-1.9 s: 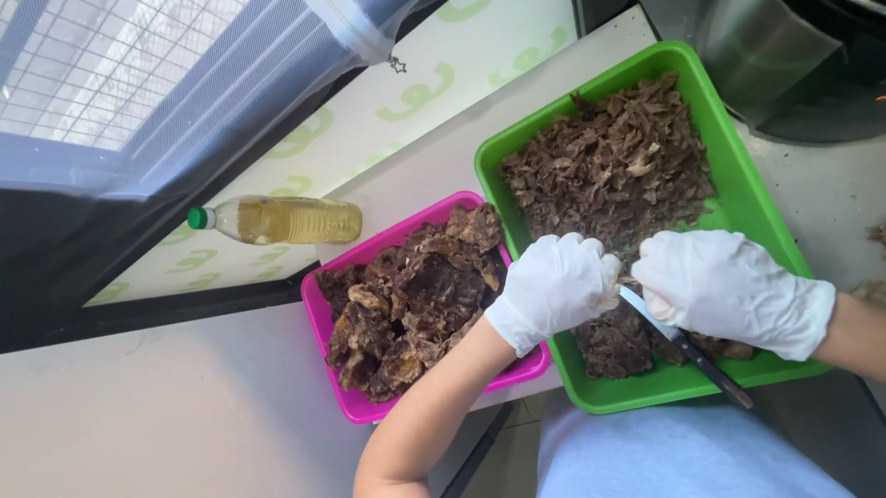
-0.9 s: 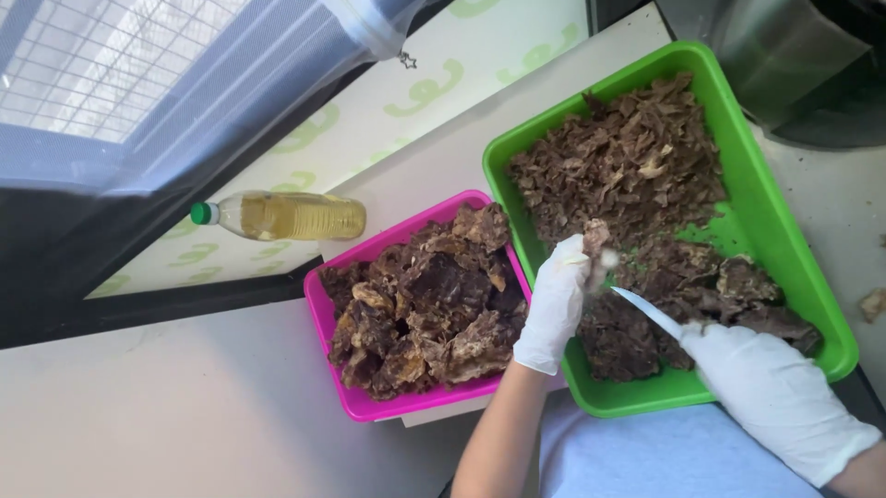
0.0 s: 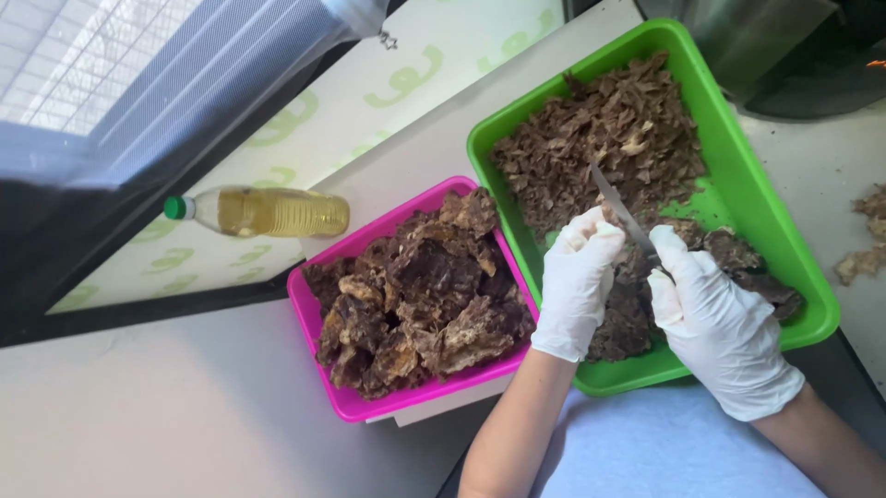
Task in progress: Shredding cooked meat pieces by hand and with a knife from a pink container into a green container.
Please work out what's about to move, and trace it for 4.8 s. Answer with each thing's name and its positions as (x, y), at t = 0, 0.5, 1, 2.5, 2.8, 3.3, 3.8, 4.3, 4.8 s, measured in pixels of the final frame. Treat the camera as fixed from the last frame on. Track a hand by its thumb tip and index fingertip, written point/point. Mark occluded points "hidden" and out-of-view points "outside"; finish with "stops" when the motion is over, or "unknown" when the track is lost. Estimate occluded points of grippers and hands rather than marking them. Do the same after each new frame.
black-handled knife: (647, 246) (625, 248) (635, 262) (631, 270) (676, 300) (680, 304) (683, 309) stops
small piece of cooked meat: (609, 212) (586, 219) (591, 211) (594, 215) (557, 205) (636, 240) (625, 251) (680, 212) (662, 222)
left hand: (616, 235)/(615, 210) (597, 229)/(594, 220) (598, 225)/(593, 220) (600, 232)/(594, 225) (564, 221)/(556, 221) (636, 259)/(632, 239) (626, 267)/(624, 256) (608, 263)/(607, 266) (620, 270)/(625, 286)
right hand: (656, 279)/(661, 234) (655, 282)/(646, 236) (669, 302)/(652, 255) (660, 304)/(652, 261) (710, 333)/(695, 293) (654, 272)/(654, 251) (647, 256)/(650, 248) (672, 209)/(680, 208) (656, 219)/(655, 210)

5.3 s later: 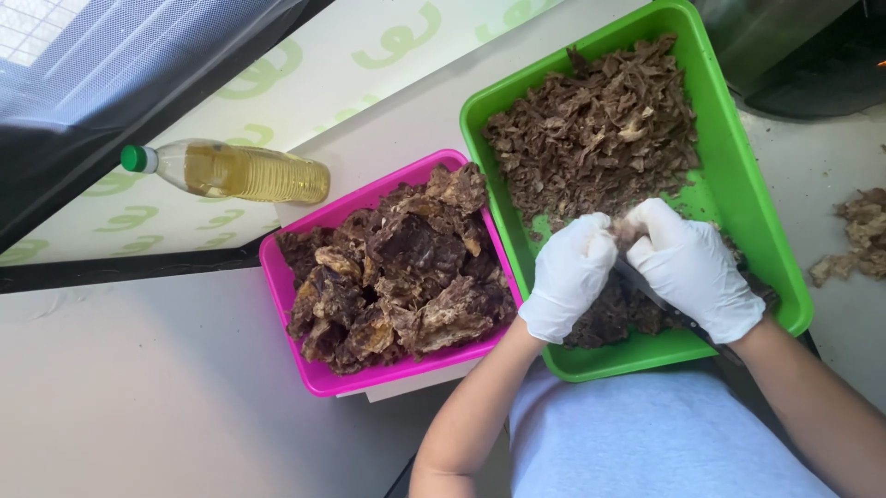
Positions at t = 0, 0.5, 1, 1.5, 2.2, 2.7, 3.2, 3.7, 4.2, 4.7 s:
small piece of cooked meat: (623, 230) (617, 233) (611, 237) (708, 183) hidden hidden hidden hidden hidden hidden
chunk of cooked meat: (656, 231) (656, 231) (656, 231) (656, 231) (656, 231) (658, 227) (663, 179) (612, 175) (600, 189) (571, 213)
left hand: (607, 235)/(617, 226) (600, 262)/(609, 261) (573, 218)/(576, 252) (540, 207)/(554, 232) (560, 100)/(519, 82) (611, 217)/(597, 212) (611, 195)/(616, 172) (637, 195)/(601, 146) (636, 203)/(604, 161) (599, 178)/(602, 167)
right hand: (624, 244)/(623, 229) (634, 207)/(640, 213) (616, 226)/(633, 230) (730, 187)/(706, 196) (647, 117)/(682, 53) (660, 241)/(663, 209) (684, 184)/(647, 161) (658, 159)/(646, 145) (639, 176)/(617, 155) (613, 213)/(594, 169)

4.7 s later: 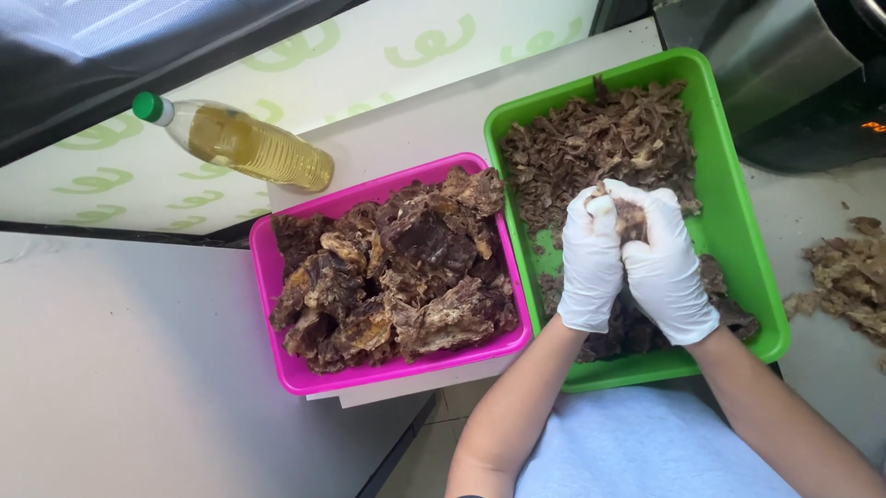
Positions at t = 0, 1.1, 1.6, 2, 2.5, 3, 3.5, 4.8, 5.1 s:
chunk of cooked meat: (626, 219) (642, 201) (653, 204) (606, 245) (624, 200) (647, 183) (666, 165) (586, 236) (558, 250)
left hand: (611, 205)/(612, 195) (606, 198)/(620, 191) (648, 220)/(639, 212) (590, 194)/(589, 243) (644, 203)/(640, 179) (635, 213)/(628, 203) (572, 129)/(583, 137) (581, 224)/(576, 236) (548, 228)/(554, 228)
right hand: (625, 237)/(614, 194) (622, 221)/(627, 192) (636, 207)/(647, 194) (694, 145)/(681, 146) (636, 211)/(624, 225) (656, 176)/(660, 175) (668, 170)/(635, 144) (629, 153)/(618, 201) (649, 178)/(619, 213)

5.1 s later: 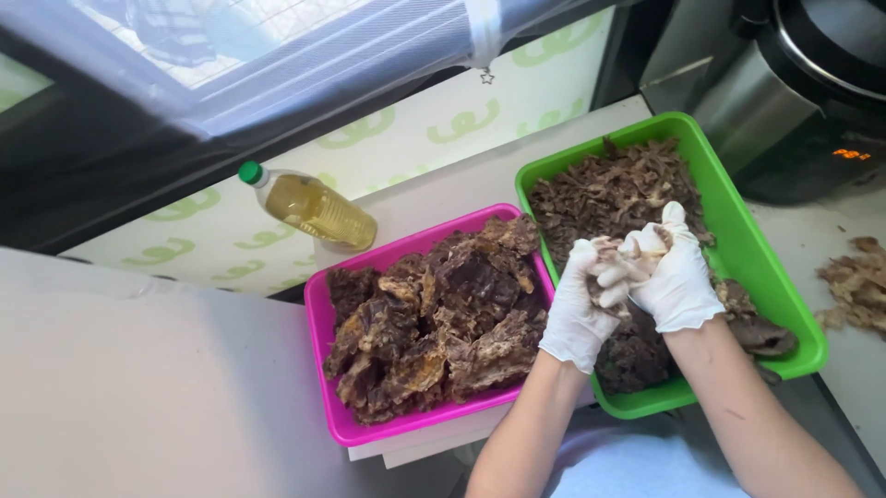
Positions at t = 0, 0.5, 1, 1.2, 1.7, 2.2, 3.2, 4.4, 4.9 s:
chunk of cooked meat: (613, 266) (587, 253) (657, 190) (659, 180) (655, 173) (606, 188) (666, 197) hidden hidden
left hand: (600, 249)/(604, 249) (567, 217)/(578, 234) (639, 178)/(633, 174) (661, 187)/(658, 178) (632, 171)/(631, 175) (632, 176)/(623, 174) (660, 199)/(657, 195) (617, 156)/(613, 160) (595, 210)/(596, 207)
right hand: (675, 204)/(656, 236) (734, 205)/(723, 200) (665, 193)/(659, 192) (664, 184)/(658, 194) (697, 162)/(697, 205) (777, 191)/(768, 222) unknown

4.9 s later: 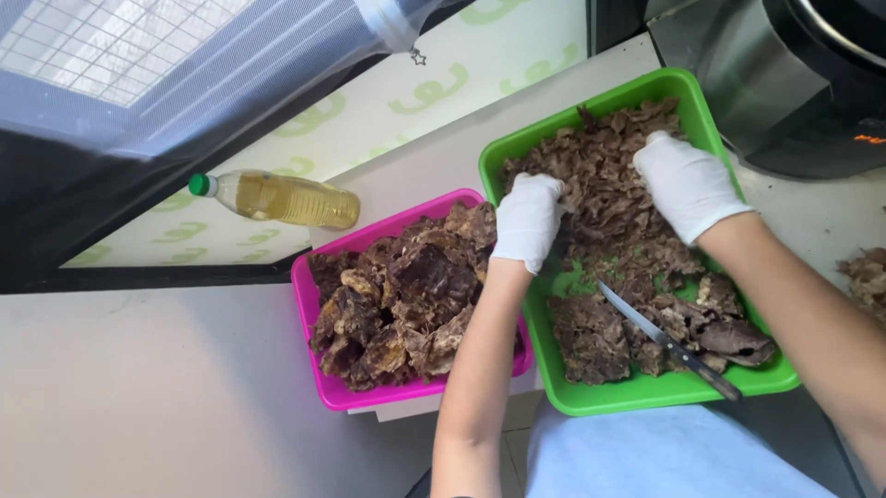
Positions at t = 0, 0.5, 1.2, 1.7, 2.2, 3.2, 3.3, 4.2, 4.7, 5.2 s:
strip of cooked meat: hidden (588, 193) (606, 191) (551, 159) (542, 146) (583, 142) (588, 140) (550, 75) (599, 120) (613, 144)
left hand: (557, 201)/(560, 198) (513, 153)/(589, 136) (583, 181)/(597, 178) (557, 167)/(557, 156) (535, 140)/(553, 130) (576, 155)/(581, 145) (573, 157)/(577, 154) (538, 53)/(558, 42) (598, 114)/(613, 113) (612, 97)/(623, 100)
right hand: (658, 169)/(652, 170) (581, 220)/(578, 190) (607, 204)/(614, 196) (566, 176)/(567, 164) (547, 154)/(549, 153) (587, 137)/(590, 130) (593, 134)/(596, 124) (623, 163)/(629, 157) (575, 142)/(591, 135) (592, 185)/(605, 184)

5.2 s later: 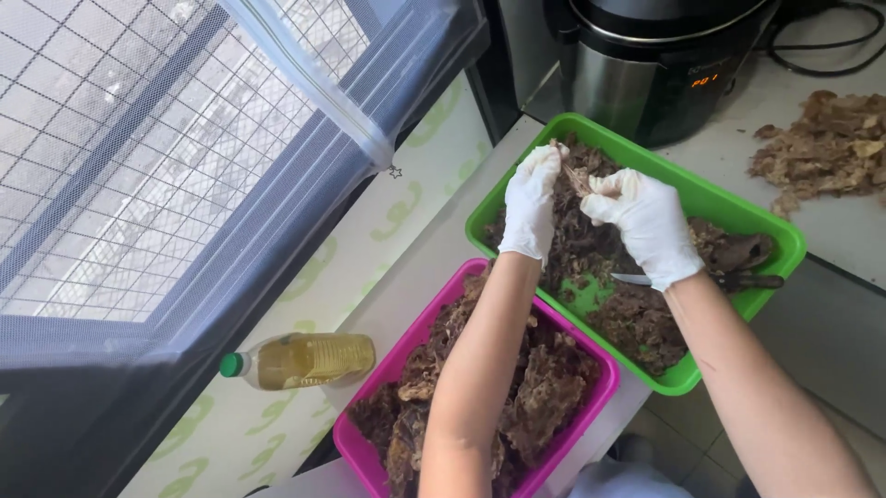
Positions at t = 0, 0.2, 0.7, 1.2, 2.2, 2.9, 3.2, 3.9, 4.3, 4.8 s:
strip of cooked meat: (576, 174) (613, 198) (659, 183) (617, 167) (584, 158) (558, 189) (566, 181) (579, 180) hidden hidden
left hand: (552, 152)/(560, 151) (543, 141)/(553, 140) (564, 154)/(580, 160) (602, 160)/(615, 169) (547, 194)/(557, 190) (535, 189)/(538, 190) (552, 197)/(549, 192) (569, 180)/(575, 191) (522, 174)/(533, 182) (594, 167)/(608, 182)
right hand: (585, 202)/(593, 195) (623, 217)/(632, 211) (666, 193)/(664, 168) (620, 167)/(611, 162) (580, 170)/(577, 158) (553, 196)/(552, 183) (557, 183)/(558, 175) (585, 188)/(581, 178) (823, 137)/(834, 141) (786, 77)/(730, 118)

